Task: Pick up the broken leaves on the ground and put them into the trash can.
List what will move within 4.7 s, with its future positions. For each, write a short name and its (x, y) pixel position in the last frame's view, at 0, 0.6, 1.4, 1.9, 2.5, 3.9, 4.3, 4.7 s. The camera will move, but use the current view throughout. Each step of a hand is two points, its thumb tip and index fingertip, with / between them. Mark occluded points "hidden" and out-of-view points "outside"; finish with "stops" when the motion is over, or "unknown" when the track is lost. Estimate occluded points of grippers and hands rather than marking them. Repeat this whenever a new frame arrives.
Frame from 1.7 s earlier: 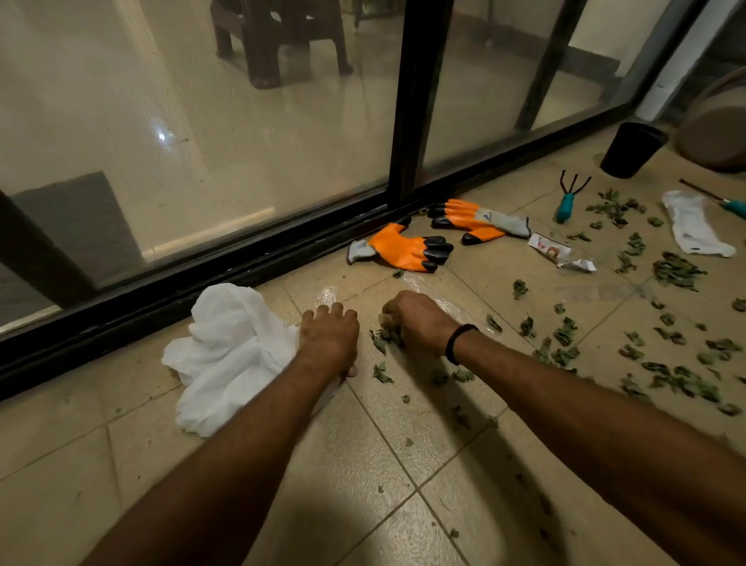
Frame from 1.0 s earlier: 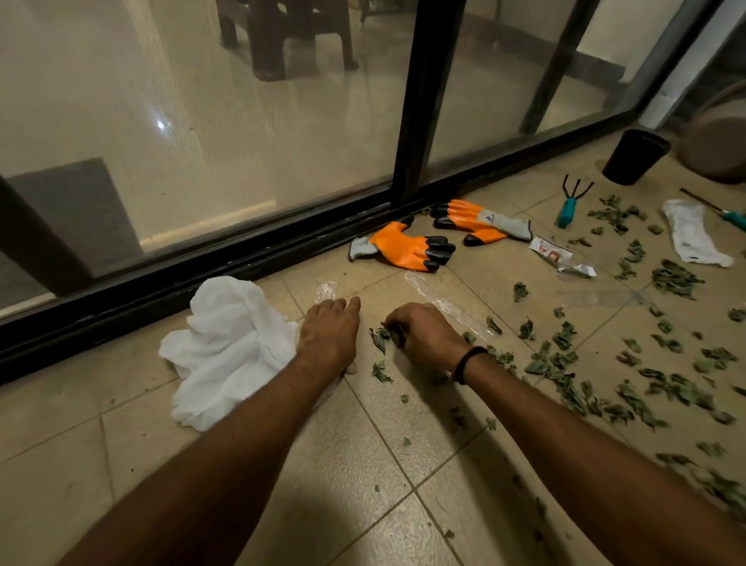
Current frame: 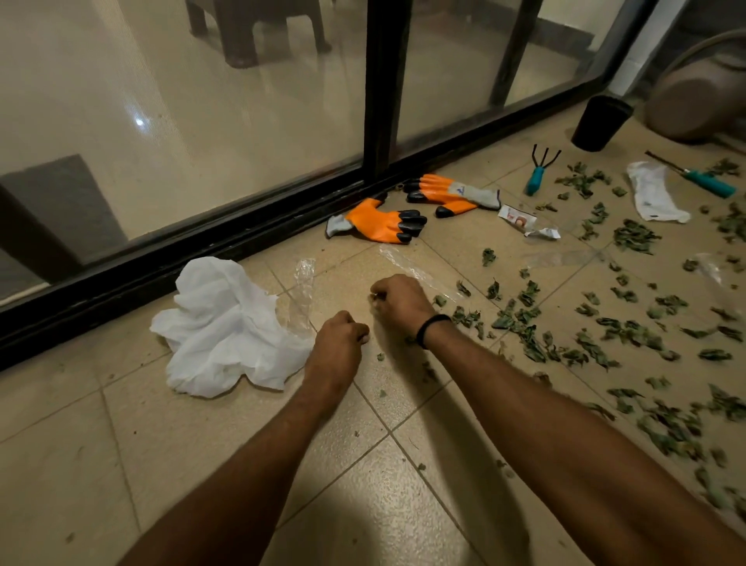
handful of dry green leaves: (377, 298) (417, 305) (358, 313) (299, 321) hidden hidden hidden hidden
handful of dry green leaves: hidden hidden hidden hidden hidden (444, 374) (440, 351) (464, 317)
handful of dry green leaves: hidden hidden hidden hidden hidden hidden (426, 329) (435, 310)
left hand: (363, 337)/(367, 341) (360, 357)/(362, 339) (381, 354)/(386, 370) (199, 360)/(201, 367) unknown
right hand: (383, 298)/(378, 298) (417, 304)/(416, 297) (415, 344)/(407, 349) (278, 311)/(278, 307) unknown

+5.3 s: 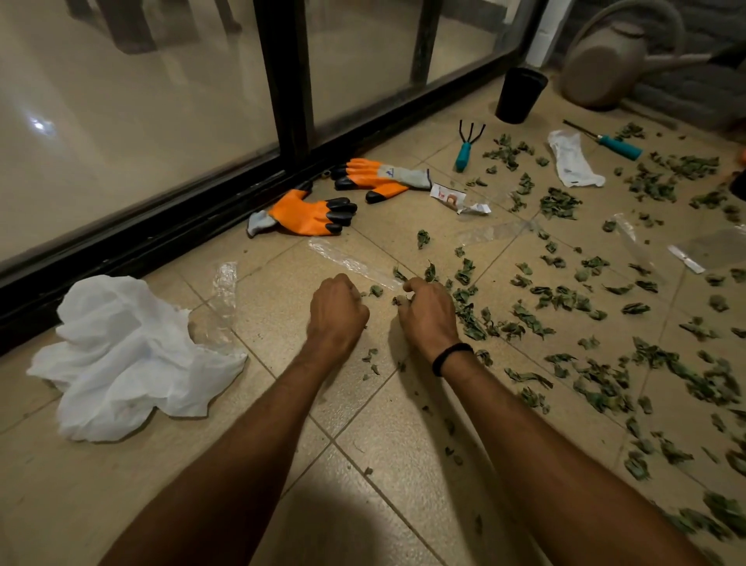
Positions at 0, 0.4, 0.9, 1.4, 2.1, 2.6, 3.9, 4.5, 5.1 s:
handful of dry green leaves: (402, 300) (404, 301) (404, 295) (402, 299) (412, 314) (420, 326) (412, 331) (394, 352) (389, 341)
handful of dry green leaves: (376, 302) (380, 302) (329, 310) (327, 309) (319, 319) (314, 325) (306, 343) hidden hidden
left hand: (350, 305)/(353, 292) (373, 301)/(375, 296) (326, 314)/(332, 294) (319, 289)/(335, 295) (339, 294)/(343, 303) (314, 322)/(316, 307) (296, 306)/(307, 337) (331, 414)/(307, 389) (269, 337)/(280, 350)
right hand: (407, 303)/(405, 294) (414, 298)/(408, 291) (414, 301)/(412, 295) (393, 306)/(399, 303) (410, 326)/(426, 332) (414, 317)/(416, 312) (406, 313)/(401, 311) (391, 335)/(387, 337) (374, 309)/(382, 325)

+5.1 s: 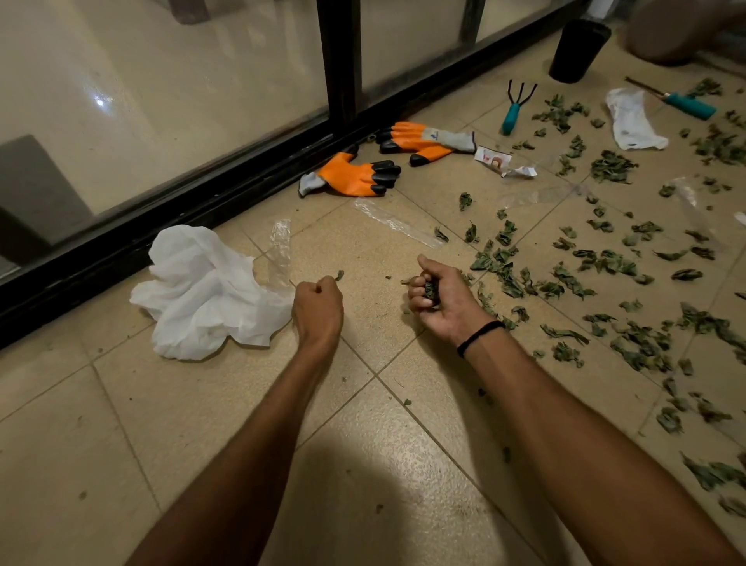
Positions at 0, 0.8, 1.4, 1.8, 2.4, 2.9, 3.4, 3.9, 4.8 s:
handful of dry green leaves: (430, 291) (346, 295) (251, 301) outside hidden hidden hidden hidden hidden
left hand: (322, 282)/(330, 296) (329, 282)/(335, 280) (95, 392)/(79, 410) unknown
right hand: (417, 261)/(424, 275) (409, 282)/(410, 292) (235, 288)/(251, 288) outside unknown

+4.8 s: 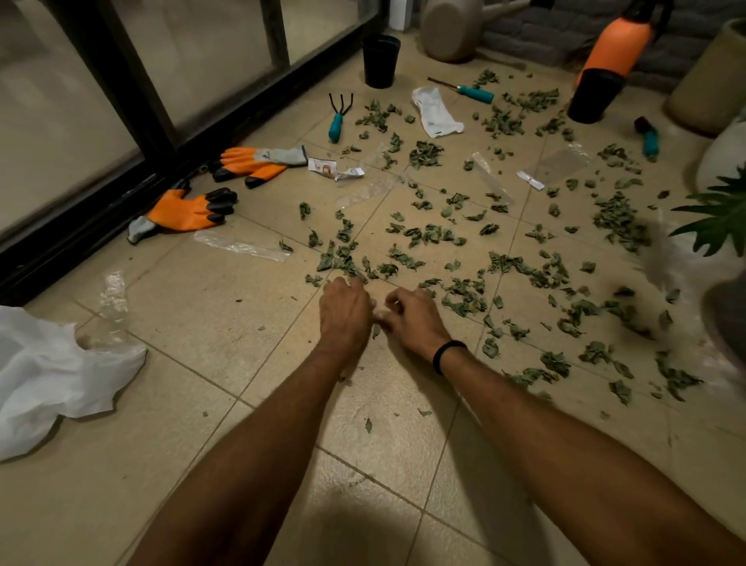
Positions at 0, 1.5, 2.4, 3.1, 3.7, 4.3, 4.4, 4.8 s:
handful of dry green leaves: (390, 308) (375, 288) (358, 286) (377, 294) (337, 299) (258, 305) (142, 312) hidden
handful of dry green leaves: hidden (313, 306) hidden (291, 301) (232, 311) (134, 328) outside hidden
left hand: (372, 295)/(355, 288) (305, 297)/(311, 296) (313, 254)/(315, 264) (279, 268)/(285, 285) (291, 278)/(274, 277) (123, 306)/(98, 326) outside unknown
right hand: (377, 311)/(388, 304) (372, 275)/(370, 282) (356, 287)/(362, 290) (365, 284)/(370, 283) (337, 283)/(338, 290) (218, 293)/(213, 295) (93, 306)/(84, 312) unknown

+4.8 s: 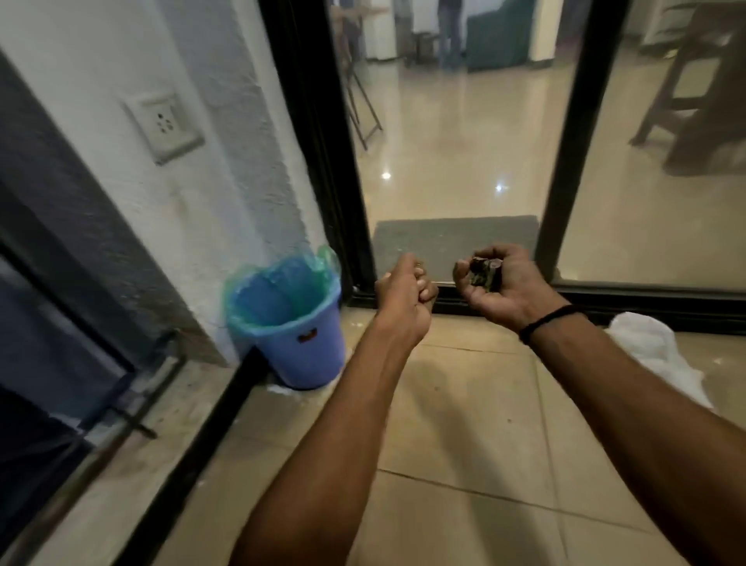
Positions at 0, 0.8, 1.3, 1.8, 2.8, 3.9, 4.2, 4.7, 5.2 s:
left hand: (423, 262)/(416, 265) (216, 258)/(242, 274) (506, 249)/(535, 264) outside unknown
right hand: (474, 260)/(474, 259) (340, 248)/(319, 278) (597, 284)/(591, 285) outside unknown

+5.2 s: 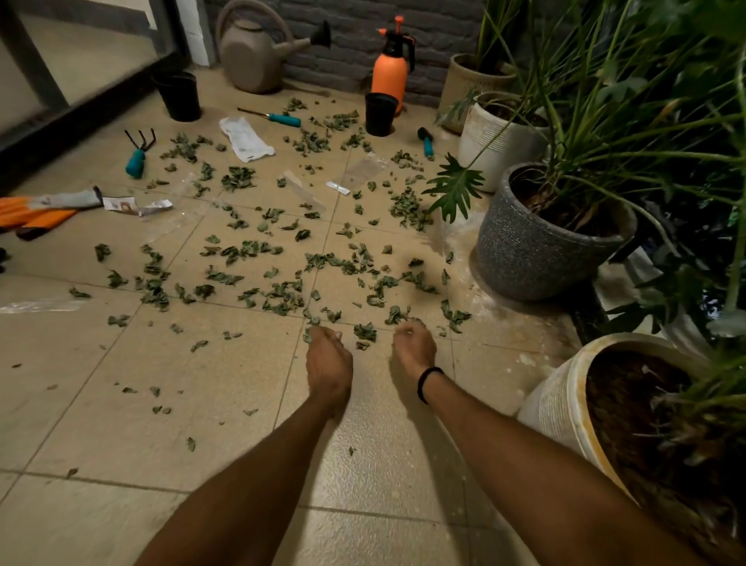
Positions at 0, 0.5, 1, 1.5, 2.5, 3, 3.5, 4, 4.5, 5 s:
handful of dry green leaves: (358, 339) (357, 335) (366, 318) (374, 302) (371, 308) (376, 304) (375, 315) (374, 328) (362, 323) (348, 318)
handful of dry green leaves: (407, 323) (432, 321) (458, 319) (458, 316) (458, 312) hidden hidden hidden hidden (406, 311)
left hand: (334, 339)/(335, 337) (364, 340)/(348, 323) (365, 338)/(356, 340) (377, 314)/(372, 308) (367, 323)/(374, 312) (380, 306)/(367, 302) (381, 307)/(377, 314) (363, 317)/(366, 328) (393, 332)/(379, 325) (349, 321)/(348, 314)
right hand: (403, 330)/(397, 330) (386, 335)/(390, 343) (451, 320)/(463, 328) (457, 320)/(468, 319) (433, 312)/(444, 305) (409, 317)/(415, 314) (462, 296)/(475, 295) (442, 303)/(456, 306) (445, 307)/(455, 299) (410, 318)/(406, 308)

